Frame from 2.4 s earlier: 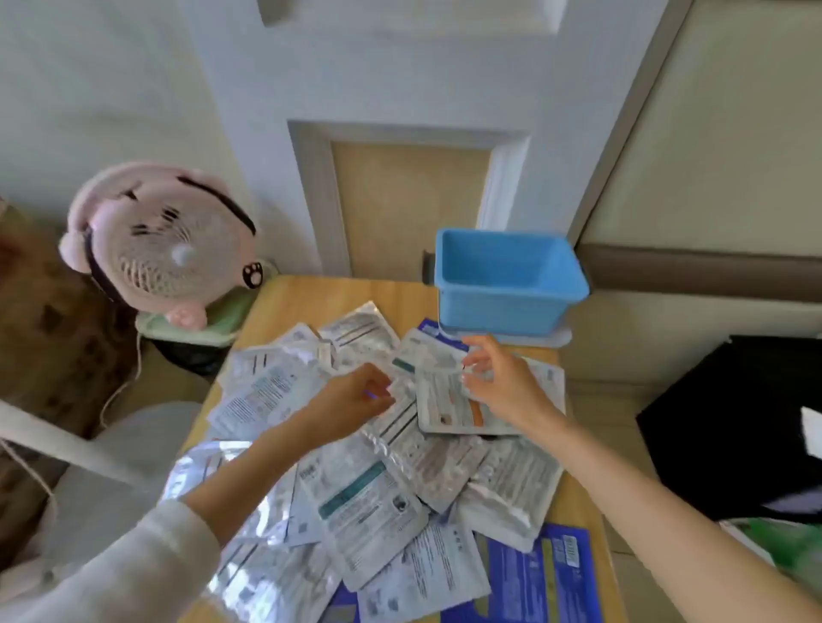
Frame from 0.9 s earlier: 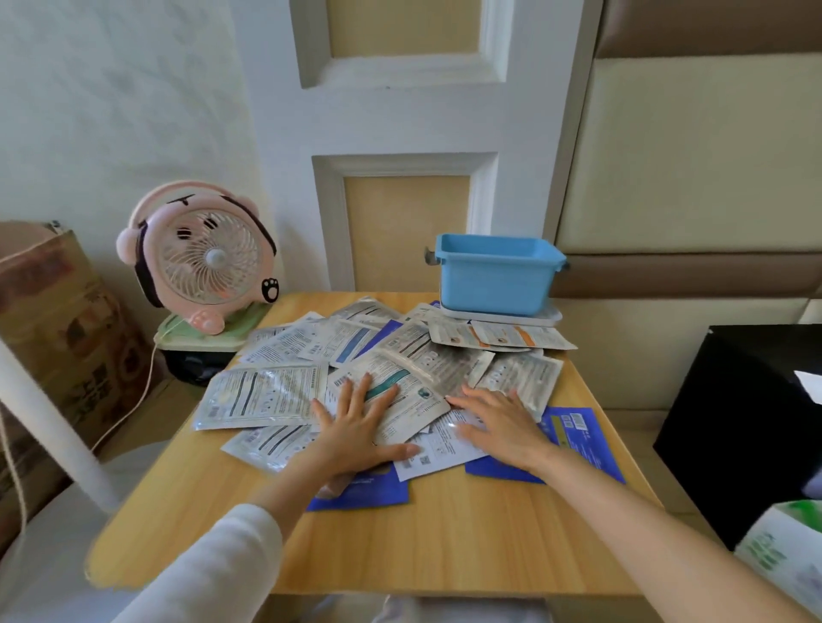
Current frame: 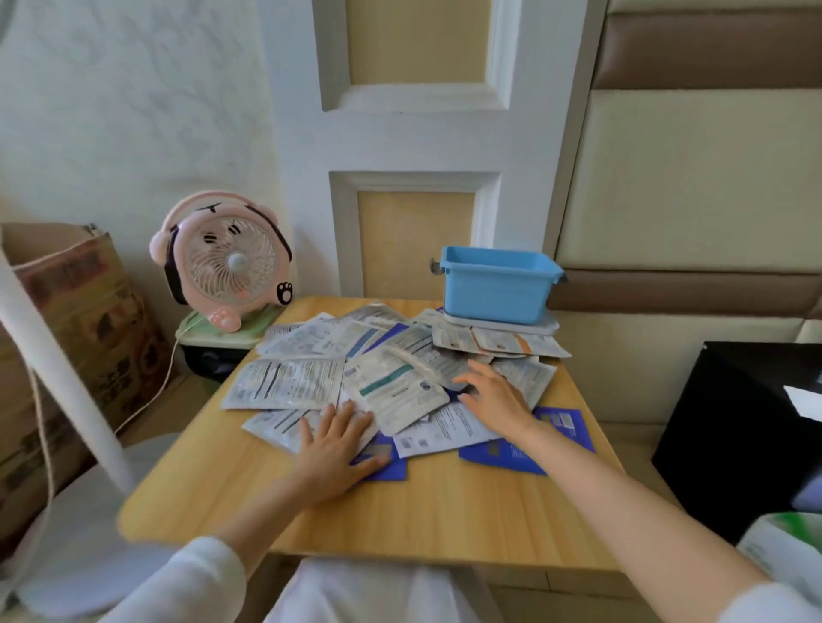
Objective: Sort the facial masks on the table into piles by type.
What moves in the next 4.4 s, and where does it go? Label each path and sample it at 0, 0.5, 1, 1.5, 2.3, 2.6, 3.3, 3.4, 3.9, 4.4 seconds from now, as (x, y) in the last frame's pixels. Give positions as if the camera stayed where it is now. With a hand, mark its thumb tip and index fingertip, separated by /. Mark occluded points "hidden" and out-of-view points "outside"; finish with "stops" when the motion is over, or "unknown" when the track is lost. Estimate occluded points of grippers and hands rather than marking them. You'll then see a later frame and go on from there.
silver mask packet with bottle picture: (430, 356) (430, 356) (430, 356) (425, 339) (424, 331) (436, 365) (414, 458) (408, 455) (411, 462) (411, 462)
silver mask packet with bottle picture: (524, 379) (524, 379) (524, 379) (524, 379) (524, 379) (524, 379) (524, 379) (503, 375) (499, 340) (424, 398)
left hand: (395, 449)/(371, 401) (386, 441)/(378, 398) (387, 435)/(383, 394) (390, 431)/(383, 403) (391, 428)/(368, 367) (432, 365)/(411, 363) (409, 481)/(414, 420) (441, 490)/(446, 453) (463, 461)/(447, 408) (385, 381)/(390, 378)
right hand: (464, 396)/(453, 382) (468, 360)/(462, 357) (452, 395)/(455, 366) (449, 379)/(452, 371) (455, 339)/(453, 344) (466, 304)/(460, 299) (514, 390)/(504, 372) (513, 384)/(503, 372) (529, 357)/(516, 358) (488, 377)/(470, 380)

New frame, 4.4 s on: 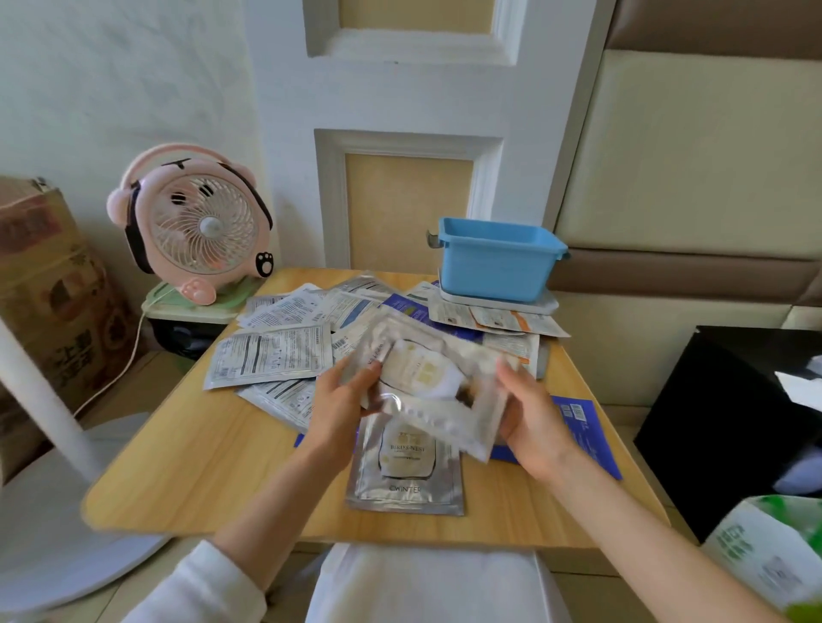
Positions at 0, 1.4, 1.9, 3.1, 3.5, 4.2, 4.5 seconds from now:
silver mask packet with bottle picture: (426, 382) (420, 449) (425, 486) hidden hidden hidden hidden
silver mask packet with bottle picture: (270, 355) (311, 325) (415, 397) (428, 458) (428, 458) hidden hidden
silver mask packet with bottle picture: (283, 398) (283, 398) (283, 398) (328, 390) (370, 380) (407, 431) (379, 347)
left hand: (379, 361)/(384, 358) (258, 366)/(264, 367) (356, 379)/(367, 403) (295, 381)/(304, 378) (327, 341)/(336, 353) (410, 422)/(396, 423) (382, 361)/(369, 339)
right hand: (493, 359)/(471, 361) (384, 444)/(384, 385) (433, 380)/(427, 369) (380, 459)/(366, 414) (432, 343)/(418, 339) (418, 428)/(442, 395) (397, 371)/(407, 342)

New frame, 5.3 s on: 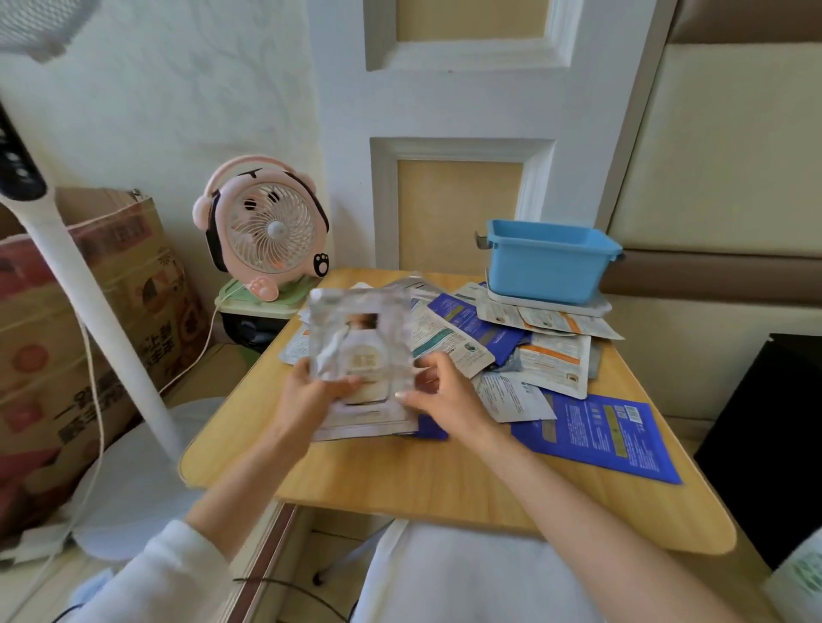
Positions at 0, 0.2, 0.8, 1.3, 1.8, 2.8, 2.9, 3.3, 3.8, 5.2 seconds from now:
silver mask packet with bottle picture: (362, 360) (295, 399) (279, 431) (270, 429) stops
blue floral mask packet: (430, 424) (430, 424) (390, 386) (407, 418) (403, 427) (455, 428) (455, 428) (455, 428) (455, 428) hidden
blue floral mask packet: (597, 434) (597, 434) (597, 434) (597, 434) (597, 434) (594, 360) (518, 390) (390, 418) (396, 432) (389, 443)
blue floral mask packet: (478, 325) (478, 325) (478, 325) (478, 325) (478, 325) (478, 325) (478, 325) (478, 325) (477, 312) (517, 381)
left hand: (364, 382)/(344, 368) (296, 414)/(277, 412) (326, 442)/(312, 381) (387, 401)/(363, 342) (428, 449)/(418, 394) (458, 341)/(487, 375) (482, 360)/(497, 369) (383, 403)/(358, 377) (397, 417)/(359, 373) (473, 377)/(471, 374)
right hand: (395, 398)/(411, 366) (388, 438)/(399, 391) (414, 385)/(418, 391) (422, 354)/(424, 330) (494, 384)/(495, 360) (578, 329)/(586, 321) (533, 348)/(528, 344) (512, 358)/(514, 362) (488, 353)/(504, 357) (498, 313)/(504, 328)

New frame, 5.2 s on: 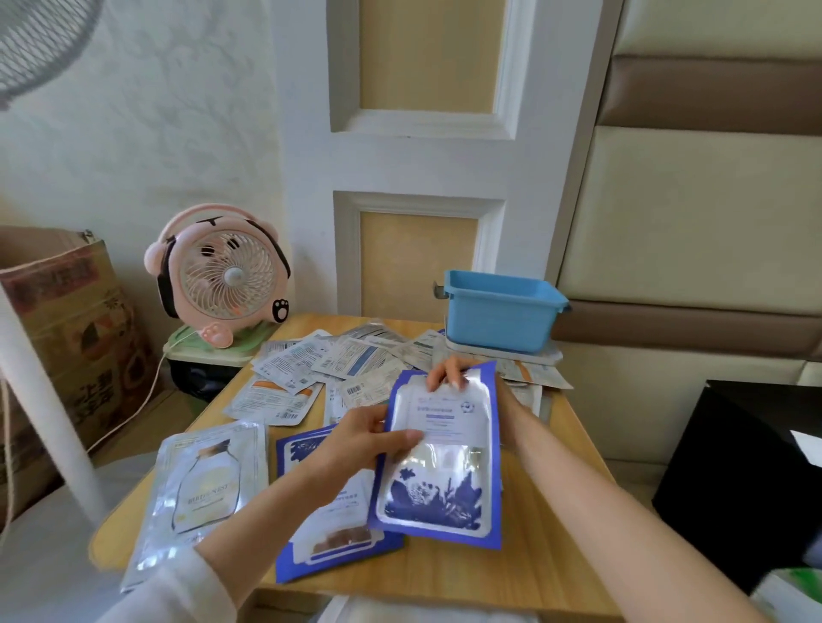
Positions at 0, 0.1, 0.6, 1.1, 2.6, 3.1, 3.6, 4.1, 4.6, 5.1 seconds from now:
blue floral mask packet: (441, 452) (413, 444) (336, 473) (334, 473) (336, 494) stops
green and white illustrated mask packet: (372, 383) (372, 383) (372, 383) (397, 404) (442, 495) (446, 505) stops
white mask packet with teal label: (443, 463) (443, 463) (443, 463) (443, 463) (443, 463) (443, 463) (486, 449) (519, 415) (503, 461) (458, 447)
left hand: (419, 435)/(418, 431) (395, 432)/(390, 425) (344, 478)/(316, 397) (373, 537)/(383, 452) (418, 526)/(420, 449) (418, 532)/(420, 456) (417, 531)/(426, 462) (416, 532)/(427, 466) (454, 436)/(468, 456) (427, 444)/(420, 440)
right hand: (442, 370)/(449, 384) (434, 362)/(422, 361) (371, 442)/(368, 402) (426, 408)/(440, 392) (449, 459)/(446, 419) (481, 427)/(486, 413) (481, 452)/(477, 424) (545, 372)/(539, 350) (489, 390)/(511, 394) (486, 384)/(454, 399)

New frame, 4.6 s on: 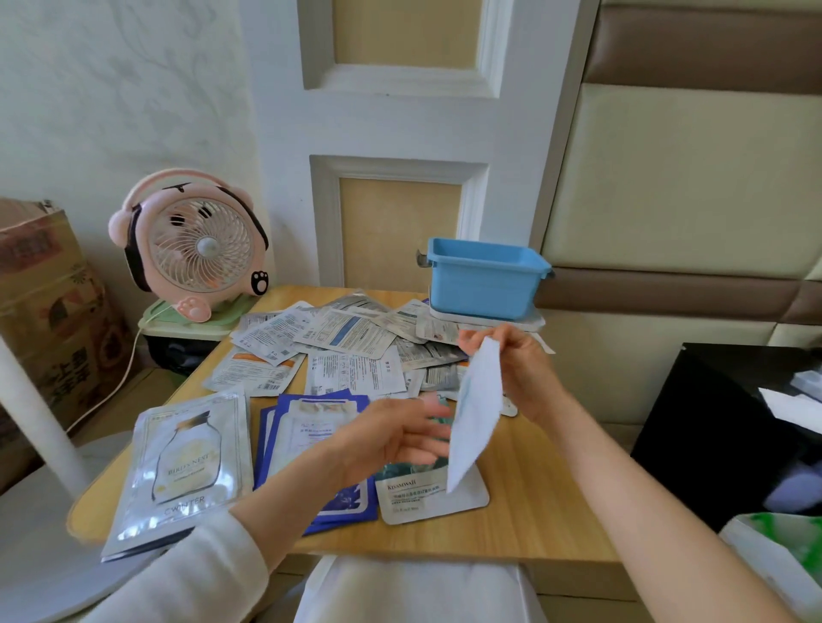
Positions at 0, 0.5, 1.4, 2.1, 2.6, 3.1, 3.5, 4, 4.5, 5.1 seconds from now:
white mask packet with teal label: (475, 411) (432, 403) (501, 448) (501, 448) (501, 448) (501, 448) (501, 448) hidden hidden hidden
white mask packet with teal label: (355, 372) (355, 372) (355, 372) (345, 374) (371, 355) (422, 362) (525, 425) (518, 437) (532, 446) hidden
white mask packet with teal label: hidden hidden hidden hidden (372, 374) (372, 374) (372, 374) (373, 376) (490, 347) (529, 433)
left hand: (435, 399)/(450, 418) (409, 409)/(402, 405) (400, 460)/(383, 412) (399, 462)/(384, 417) (374, 372)/(351, 336) (384, 350)/(375, 355) (425, 393)/(377, 364) (393, 376)/(399, 371) (398, 297)/(400, 306) (405, 363)/(390, 369)
right hand: (471, 353)/(492, 356) (468, 349)/(436, 364) (466, 391)/(464, 367) (381, 388)/(411, 368) (376, 339)/(376, 338) (432, 371)/(431, 358) (533, 409)/(536, 419) (523, 430)/(532, 420) (509, 333)/(478, 338) (529, 441)/(545, 420)

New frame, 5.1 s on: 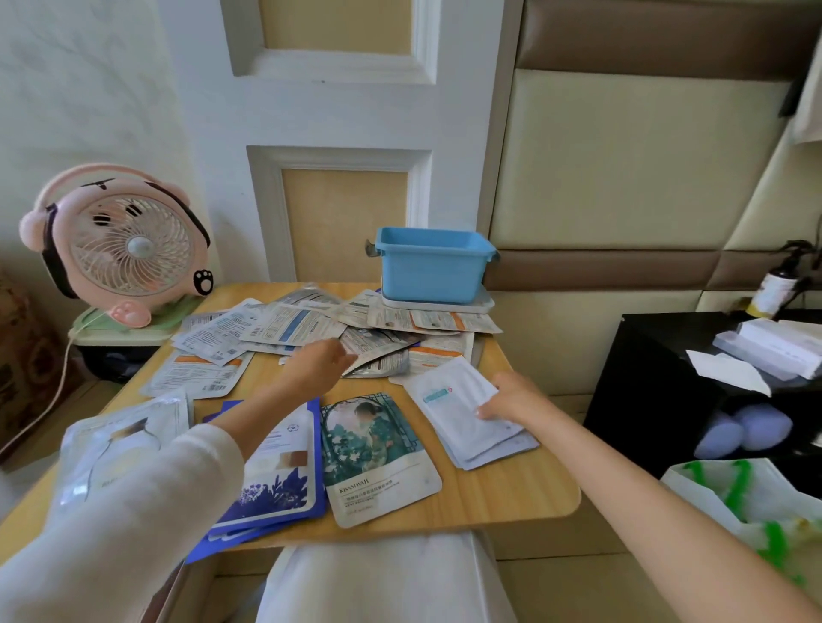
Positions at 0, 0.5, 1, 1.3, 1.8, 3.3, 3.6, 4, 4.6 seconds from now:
white mask packet with teal label: (465, 407) (446, 422) (438, 426) (438, 426) (438, 426) (438, 426) (438, 426) (438, 426) hidden
silver mask packet with bottle picture: (379, 346) (379, 346) (372, 343) (354, 316) (353, 341) (85, 458) outside outside hidden
silver mask packet with bottle picture: (383, 366) (383, 366) (383, 366) (383, 366) hidden (296, 269) (186, 332) (117, 437) (116, 460)
left hand: (354, 352)/(340, 360) (367, 463)/(381, 404) (355, 367)/(351, 359) (351, 339)/(363, 327) (338, 274)/(342, 269) (149, 473)/(87, 431) (182, 362)/(198, 358) (100, 436)/(67, 416) (198, 453)/(207, 406)
right hand: (478, 417)/(493, 396) (419, 418)/(431, 382) (426, 422)/(427, 386) (424, 418)/(437, 376) (394, 346)/(427, 348) (357, 267)/(356, 273) (276, 324)/(280, 327) (326, 348)/(325, 339) (311, 350)/(320, 336)

